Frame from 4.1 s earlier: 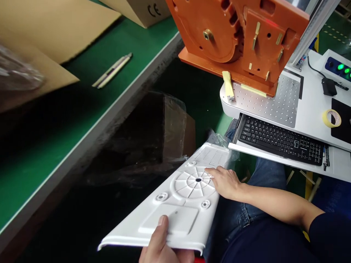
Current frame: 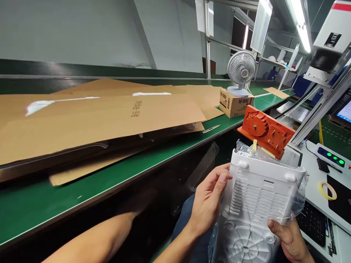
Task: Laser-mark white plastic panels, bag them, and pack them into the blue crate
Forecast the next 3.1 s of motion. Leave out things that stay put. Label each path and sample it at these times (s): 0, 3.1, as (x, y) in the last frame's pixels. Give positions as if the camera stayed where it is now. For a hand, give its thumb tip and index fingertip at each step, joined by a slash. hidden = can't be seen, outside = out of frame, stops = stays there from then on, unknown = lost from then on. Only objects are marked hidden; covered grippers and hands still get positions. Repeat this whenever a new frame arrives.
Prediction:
white vented plastic panel: (258, 216) (256, 206)
clear plastic bag: (262, 208) (258, 202)
left hand: (225, 176)/(230, 181) outside/(235, 217)
right hand: (270, 220)/(269, 193) (289, 185)/(288, 162)

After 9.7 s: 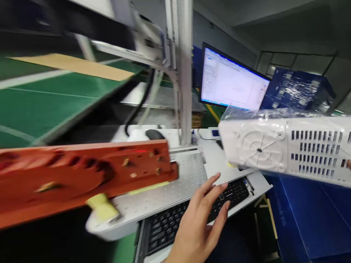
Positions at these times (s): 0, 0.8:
white vented plastic panel: (288, 148) (238, 233)
clear plastic bag: (288, 139) (238, 225)
left hand: (224, 202)/(227, 185) (230, 247)/(221, 225)
right hand: (346, 162)/(349, 152) (247, 198)/(250, 186)

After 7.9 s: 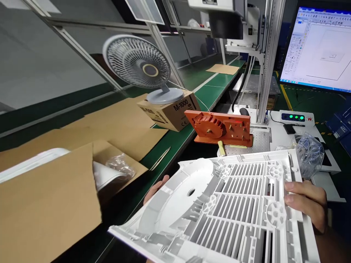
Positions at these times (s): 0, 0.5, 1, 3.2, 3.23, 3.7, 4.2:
white vented plastic panel: (219, 208) (216, 208) (198, 150) (214, 125) stops
clear plastic bag: (308, 155) (282, 181) (266, 197) (264, 164) (265, 163) (267, 164) (272, 171)

